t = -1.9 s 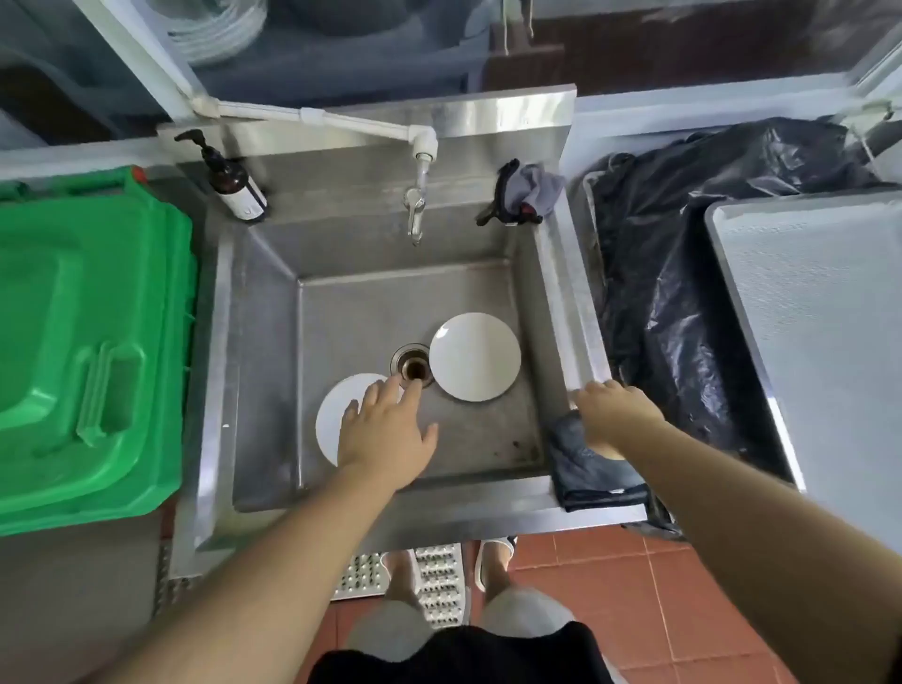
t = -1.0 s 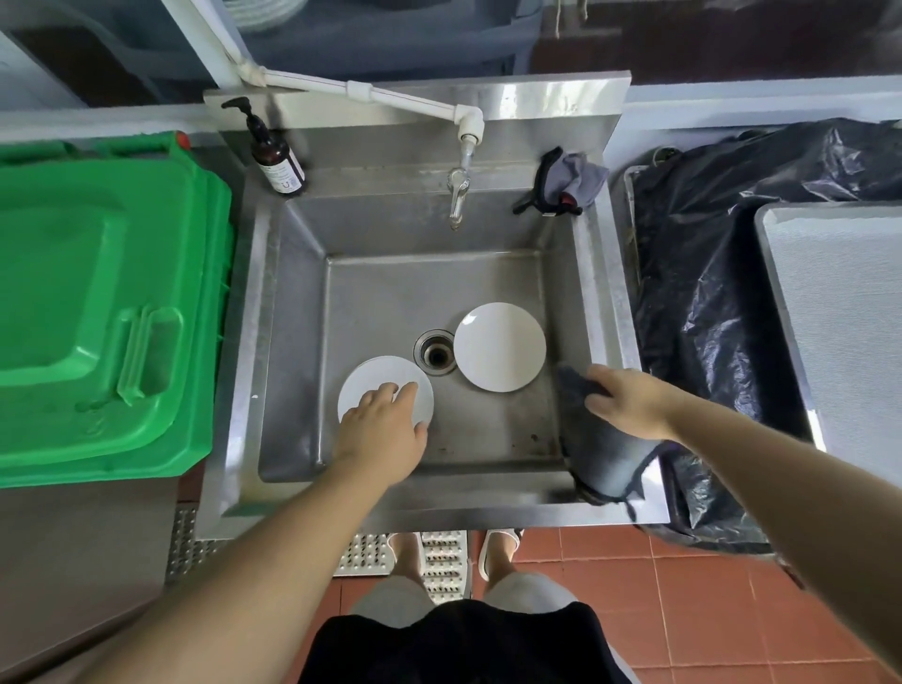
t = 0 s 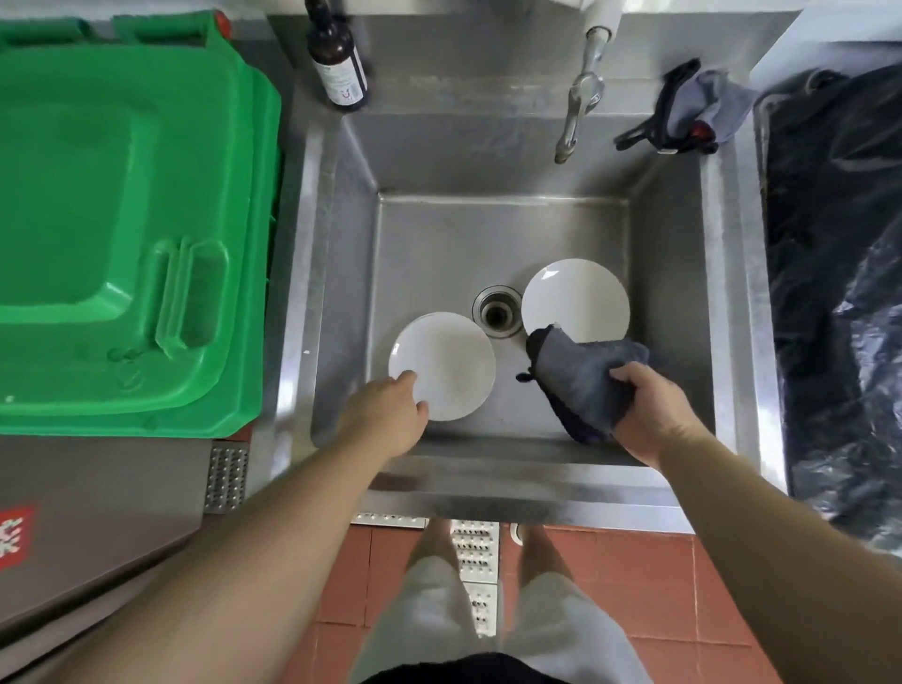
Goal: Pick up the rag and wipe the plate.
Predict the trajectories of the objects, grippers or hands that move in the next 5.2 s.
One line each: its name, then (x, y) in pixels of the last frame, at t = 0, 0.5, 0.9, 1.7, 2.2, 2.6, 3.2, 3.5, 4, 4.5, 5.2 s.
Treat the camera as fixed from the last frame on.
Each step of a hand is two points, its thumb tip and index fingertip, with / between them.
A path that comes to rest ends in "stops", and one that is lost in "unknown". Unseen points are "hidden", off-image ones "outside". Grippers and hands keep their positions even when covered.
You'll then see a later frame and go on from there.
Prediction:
dark gray rag: (584, 381) (552, 380) (555, 378) (556, 376) (571, 378) (629, 340) outside hidden hidden hidden hidden
round white plate: (443, 365) (443, 365) (442, 362) (437, 361) (421, 363) (431, 322) outside hidden hidden hidden hidden
left hand: (420, 397)/(410, 379) (398, 381)/(389, 378) (394, 380)/(387, 377) (384, 381)/(392, 374) (392, 376)/(387, 360) (396, 344)/(385, 309) (508, 76)/outside unknown
right hand: (611, 379)/(599, 364) (568, 361)/(562, 361) (561, 368)/(562, 368) (561, 364)/(559, 363) (585, 362)/(584, 357) (677, 296)/(657, 306) unknown

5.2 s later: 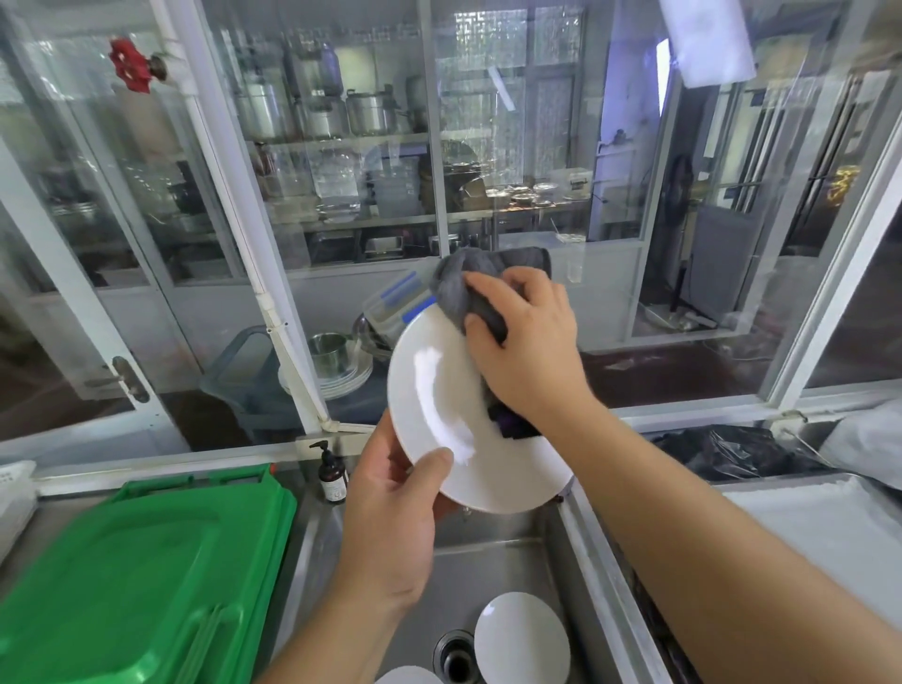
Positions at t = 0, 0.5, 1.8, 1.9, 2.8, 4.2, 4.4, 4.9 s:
dark gray rag: (490, 296) (534, 414) (521, 422) (522, 427) (513, 389) (435, 383) (454, 327) (436, 392)
round white plate: (479, 406) (454, 391) (453, 378) (455, 383) (432, 391) (479, 389) (477, 404) (447, 377)
left hand: (455, 459)/(436, 400) (434, 450)/(404, 385) (409, 394)/(411, 373) (418, 401)/(415, 373) (386, 407)/(387, 363) (424, 423)/(420, 368) (431, 436)/(426, 376) (410, 417)/(402, 356)
right hand: (477, 318)/(476, 277) (526, 361)/(530, 352) (522, 372)/(521, 377) (522, 379)/(522, 382) (514, 340)/(508, 330) (429, 404)/(415, 369) (451, 342)/(440, 314) (424, 402)/(415, 367)

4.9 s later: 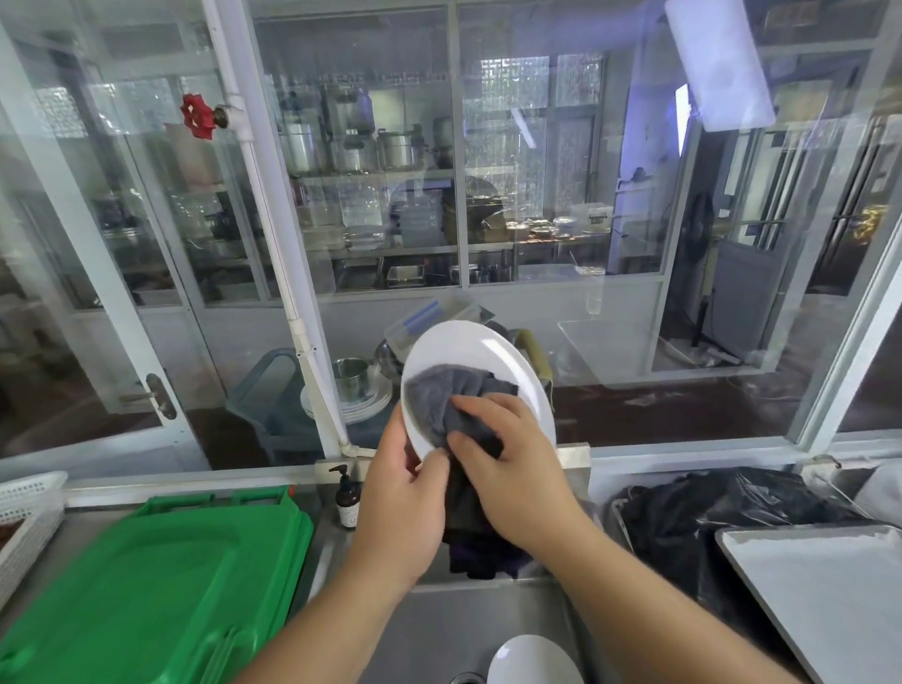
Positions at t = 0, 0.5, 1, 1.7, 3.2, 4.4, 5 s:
dark gray rag: (465, 423) (522, 366) (508, 453) (527, 524) (604, 486) (514, 389) (546, 398)
round white plate: (476, 409) (481, 419) (502, 414) (490, 452) (478, 458) (491, 448) (486, 434)
left hand: (441, 447)/(435, 387) (447, 458)/(440, 390) (466, 474)/(487, 388) (444, 516)/(507, 457) (437, 472)/(439, 437) (470, 475)/(476, 439) (459, 467)/(462, 426)
right hand: (453, 433)/(446, 398) (516, 361)/(519, 331) (554, 373)/(517, 385) (521, 434)/(520, 423) (626, 414)/(609, 440) (509, 350)/(498, 328) (536, 334)/(520, 358)

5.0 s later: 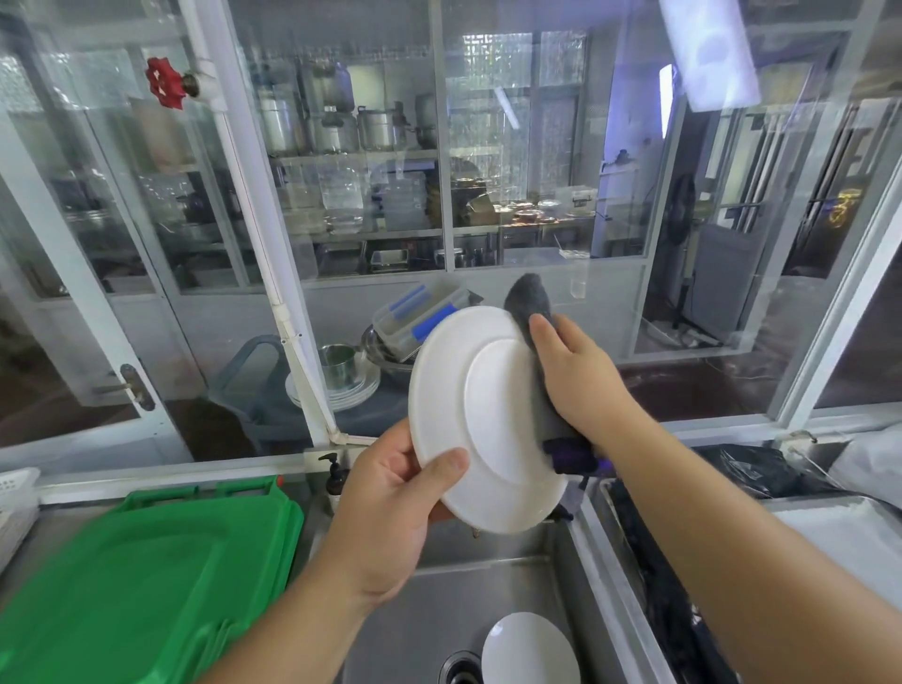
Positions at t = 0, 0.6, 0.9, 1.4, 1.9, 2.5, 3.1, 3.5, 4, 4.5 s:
dark gray rag: (547, 381) (587, 443) (582, 414) (552, 467) (573, 439) (553, 462) (567, 449) (541, 430) (488, 399) (501, 475)
round white plate: (489, 419) (494, 430) (494, 435) (480, 402) (482, 410) (485, 412) (478, 417) (466, 412) (477, 433) (466, 435)
left hand: (463, 454)/(463, 411) (458, 439)/(464, 410) (445, 427)/(460, 411) (468, 429)/(476, 408) (412, 388)/(438, 381) (467, 429)/(465, 405) (453, 439)/(456, 411) (451, 435)/(457, 405) (469, 460)/(482, 437) (448, 446)/(463, 428)
right hand: (536, 315)/(519, 340) (577, 355)/(572, 391) (551, 324)/(549, 361) (563, 374)/(548, 418) (570, 352)/(557, 383) (569, 381)/(554, 413) (571, 365)/(555, 397) (549, 402)/(546, 384) (497, 402)/(489, 377) (497, 456)/(483, 436)

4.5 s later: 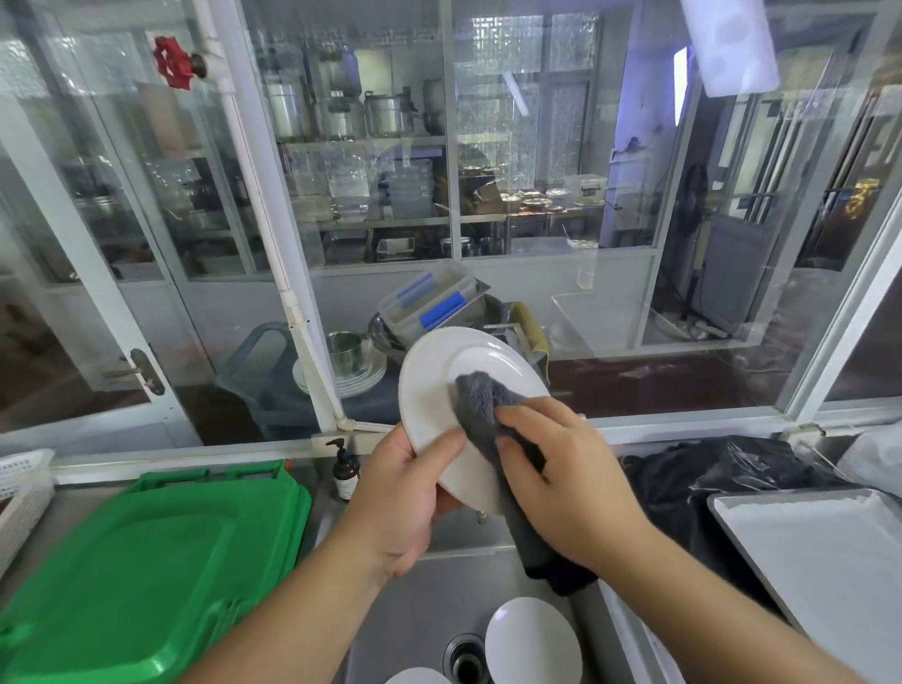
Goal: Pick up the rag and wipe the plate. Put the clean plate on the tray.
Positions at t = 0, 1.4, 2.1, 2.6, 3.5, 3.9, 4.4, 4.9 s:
dark gray rag: (510, 458) (580, 440) (535, 527) (569, 467) (612, 565) (698, 604) (829, 623) outside
round white plate: (475, 419) (471, 404) (465, 387) (492, 382) (551, 458) (613, 486) (695, 529) outside
left hand: (457, 429)/(473, 411) (423, 400)/(437, 382) (456, 409)/(452, 385) (472, 442)/(487, 438) (523, 523)/(531, 442) (514, 467)/(542, 458) (607, 506)/(623, 493) (797, 589)/(818, 583)
right hand: (506, 440)/(492, 420) (561, 362)/(549, 379) (517, 447)/(497, 478) (576, 395)/(551, 419) (626, 454)/(573, 445) (700, 481)/(637, 467) (785, 532)/(779, 533) outside

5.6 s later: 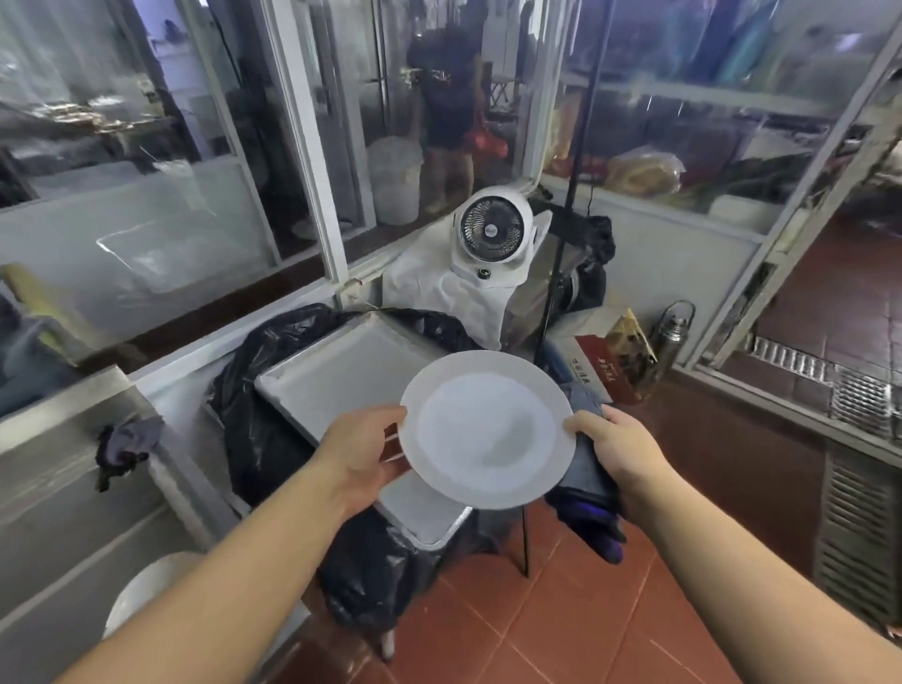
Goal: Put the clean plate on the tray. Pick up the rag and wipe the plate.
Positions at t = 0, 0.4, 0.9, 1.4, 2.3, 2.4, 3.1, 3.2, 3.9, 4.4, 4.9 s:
dark gray rag: (588, 477) (597, 435) (504, 368) (458, 378) (430, 384) (429, 387) (439, 365) (428, 367) (230, 585) outside outside
round white plate: (486, 429) (505, 406) (430, 368) (399, 390) (381, 397) (380, 399) (381, 395) (381, 395) (381, 395) hidden hidden
left hand: (413, 420)/(422, 413) (441, 409)/(448, 394) (381, 382)/(382, 370) (359, 414)/(362, 400) (342, 409)/(346, 411) (342, 408)/(344, 411) (346, 410)/(337, 411) (340, 421)/(334, 425) outside outside outside
right hand: (565, 427)/(558, 422) (571, 399)/(565, 394) (478, 353)/(479, 347) (437, 370)/(440, 365) (420, 373)/(414, 368) (418, 375)/(414, 370) (410, 347)/(414, 349) (401, 354)/(400, 353) (239, 587)/(219, 572) outside outside

